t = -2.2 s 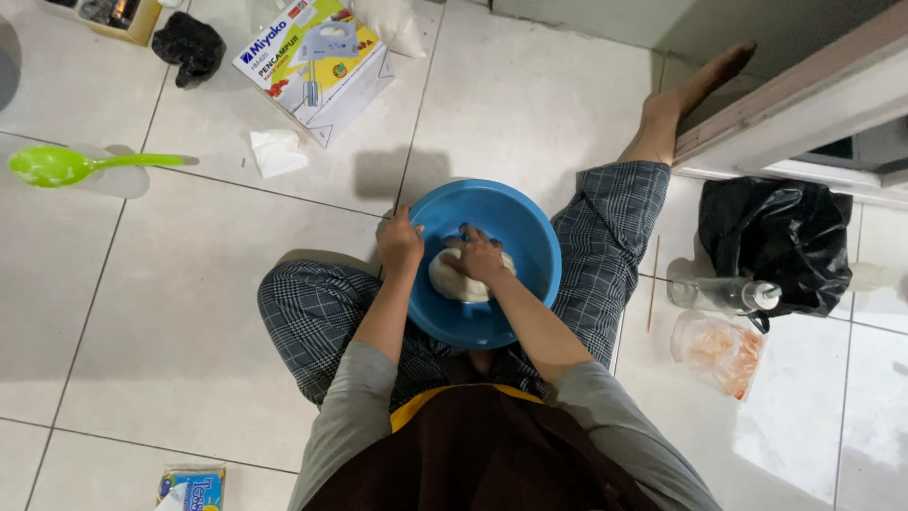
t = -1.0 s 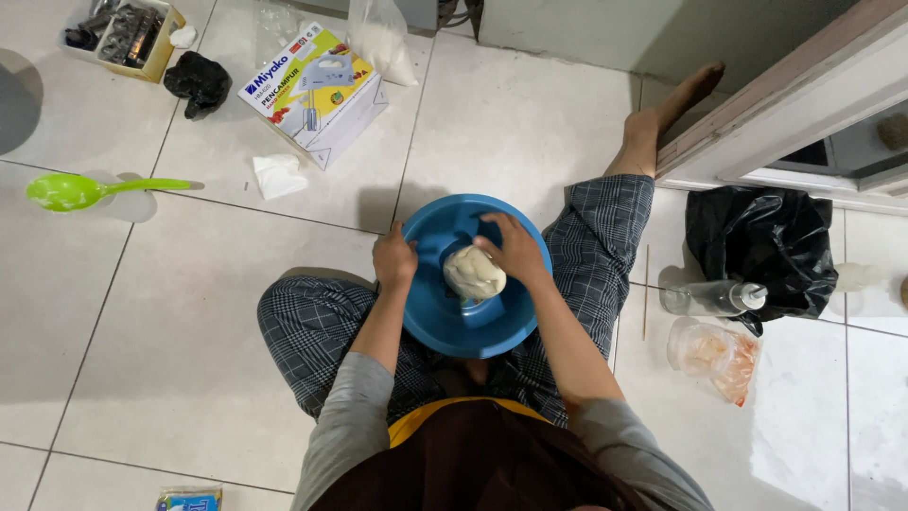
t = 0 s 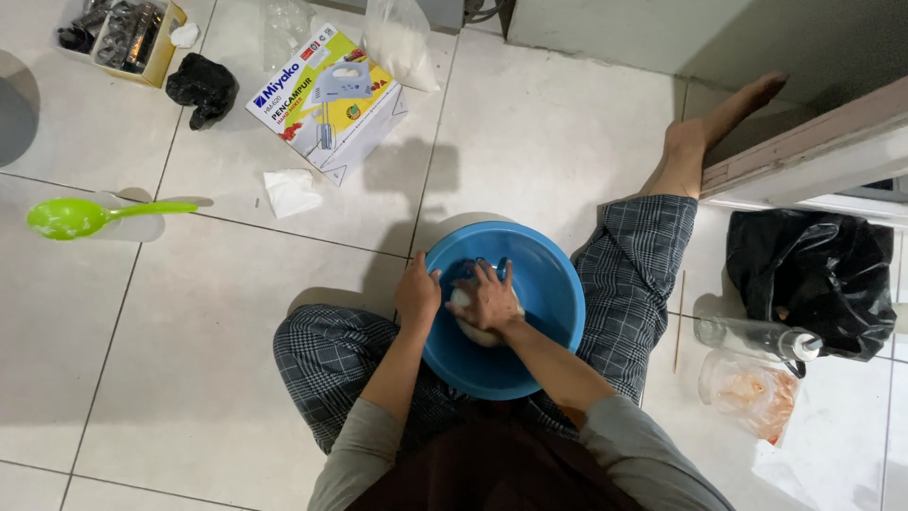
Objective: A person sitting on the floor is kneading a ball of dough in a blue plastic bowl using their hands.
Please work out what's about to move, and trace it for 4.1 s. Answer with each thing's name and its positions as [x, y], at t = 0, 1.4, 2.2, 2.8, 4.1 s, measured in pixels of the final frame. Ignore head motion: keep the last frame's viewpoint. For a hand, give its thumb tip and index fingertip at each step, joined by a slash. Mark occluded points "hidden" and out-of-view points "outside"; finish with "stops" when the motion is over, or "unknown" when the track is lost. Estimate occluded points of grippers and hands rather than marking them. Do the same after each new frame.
ball of white dough: [484, 315] [510, 303] [500, 317] [506, 349] [488, 349]
right hand: [452, 308]/[457, 286] [499, 313]/[530, 318] [458, 277]/[472, 269] [503, 376]/[489, 352] [490, 358]/[486, 335]

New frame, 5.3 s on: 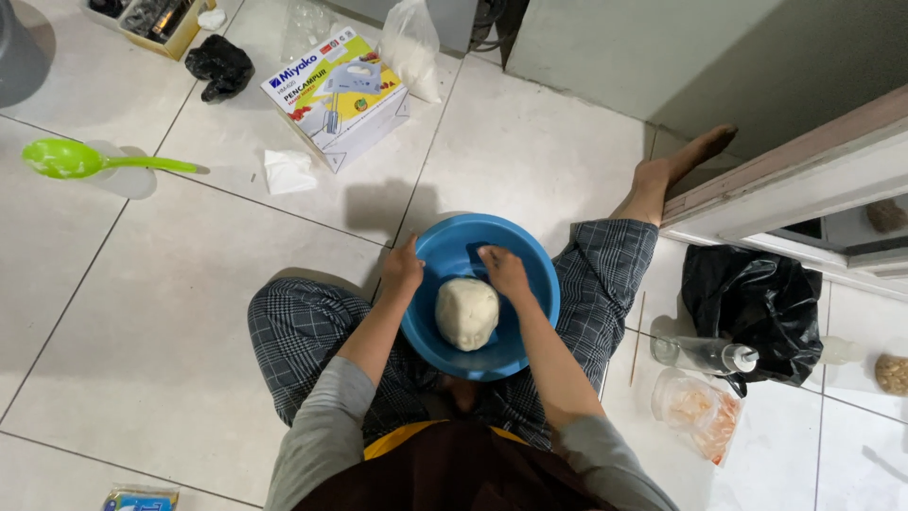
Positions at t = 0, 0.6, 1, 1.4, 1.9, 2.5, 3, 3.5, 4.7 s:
ball of white dough: [467, 312] [466, 343] [474, 344] [464, 318] [472, 324] [486, 310] [480, 300] [469, 324] [461, 321]
left hand: [424, 265]/[414, 244] [442, 251]/[422, 241] [447, 233]/[428, 238] [448, 240]/[430, 244] [438, 257]/[421, 237] [428, 263]/[419, 236] [428, 263]/[417, 238] [430, 264]/[418, 240] [432, 257]/[421, 237]
right hand: [477, 249]/[482, 251] [453, 335]/[458, 327] [459, 355]/[464, 335] [441, 287]/[442, 281] [442, 317]/[440, 303] [491, 315]/[509, 301] [495, 304]/[500, 287] [443, 315]/[439, 304] [440, 305]/[447, 289]

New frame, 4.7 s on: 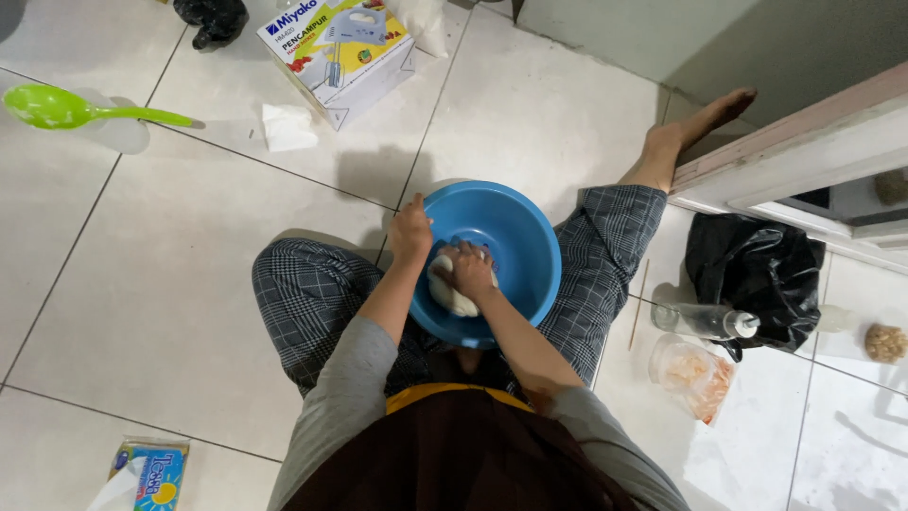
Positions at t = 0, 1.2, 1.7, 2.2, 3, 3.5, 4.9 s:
ball of white dough: [457, 285] [471, 290] [465, 293] [464, 315] [465, 277] [462, 309] [460, 301]
right hand: [435, 270]/[443, 253] [473, 292]/[480, 298] [448, 267]/[454, 265] [453, 328]/[469, 308] [449, 241]/[465, 233] [458, 318]/[463, 291] [455, 292]/[461, 285]

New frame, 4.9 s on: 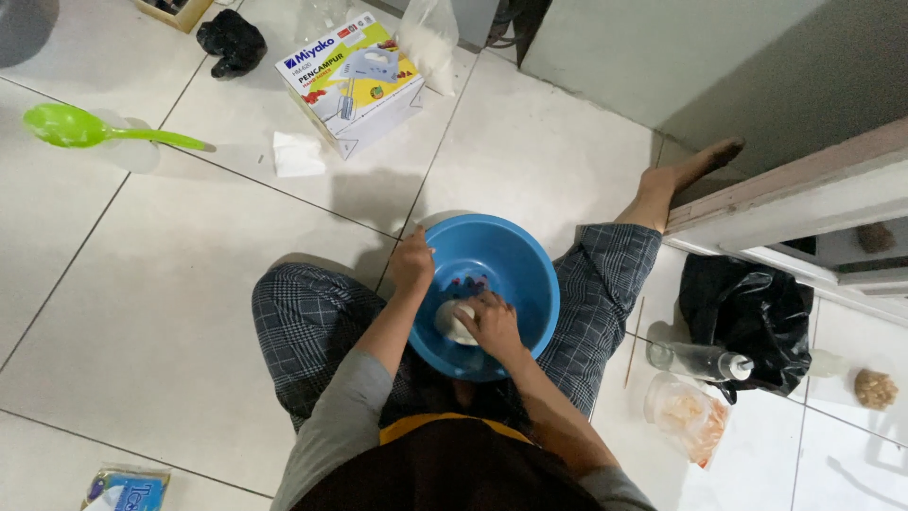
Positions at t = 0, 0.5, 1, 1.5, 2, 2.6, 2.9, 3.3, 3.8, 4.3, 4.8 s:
ball of white dough: [460, 321] [471, 324] [465, 300] [459, 327] [480, 295] [481, 294] [470, 297] [464, 313] [461, 300] [461, 317] [489, 313]
right hand: [454, 311]/[460, 306] [445, 321]/[457, 301] [452, 250]/[457, 254] [449, 350]/[463, 312] [481, 308]/[504, 286] [473, 257]/[476, 244] [455, 299]/[462, 280] [434, 336]/[437, 310] [434, 278]/[447, 259] [448, 321]/[452, 292] [482, 314]/[496, 289]

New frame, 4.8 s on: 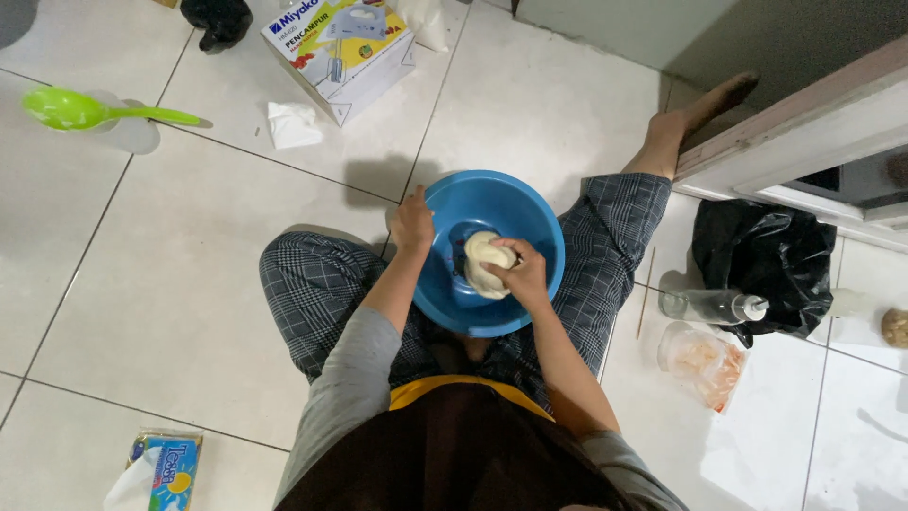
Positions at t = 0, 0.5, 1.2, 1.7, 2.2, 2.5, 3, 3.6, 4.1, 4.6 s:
ball of white dough: [488, 264] [478, 255] [470, 275] [466, 260] [466, 265] [472, 279] [500, 229] [493, 247] [489, 274] [481, 271]
right hand: [481, 265]/[495, 240] [485, 269]/[496, 234] [444, 309]/[452, 270] [445, 233]/[452, 229] [450, 239]/[460, 232] [468, 283]/[474, 252] [490, 241]/[506, 223] [503, 237]/[504, 234] [442, 292]/[454, 278] [462, 266]/[459, 263]

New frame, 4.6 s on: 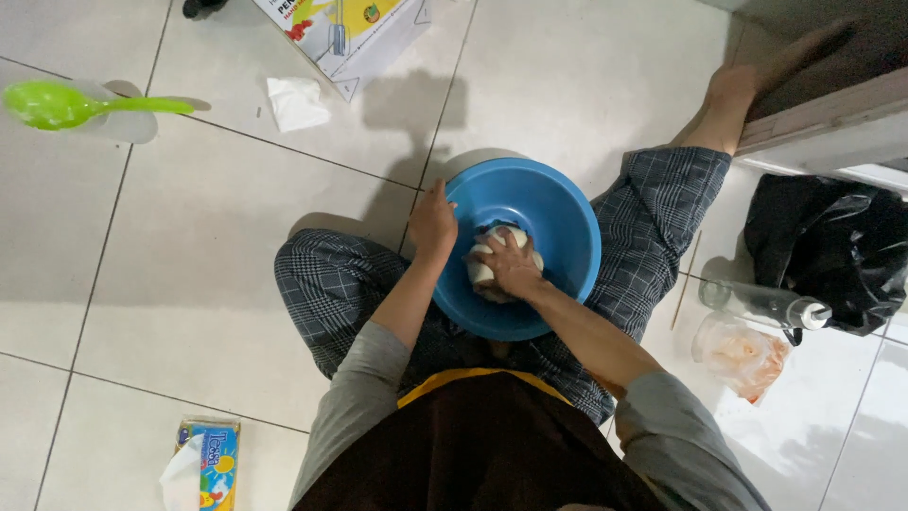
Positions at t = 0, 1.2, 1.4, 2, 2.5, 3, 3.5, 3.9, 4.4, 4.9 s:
ball of white dough: [504, 263] [491, 283] [502, 292] [506, 242] [500, 245] [495, 291] [495, 283] [489, 267] [487, 273] [523, 263]
right hand: [482, 258]/[480, 253] [489, 292]/[492, 259] [502, 304]/[512, 281] [502, 308]/[499, 283] [487, 200]/[502, 206] [490, 278]/[497, 268] [465, 287]/[473, 264] [468, 237]/[472, 246] [467, 256]/[478, 239] [513, 260]/[529, 241]

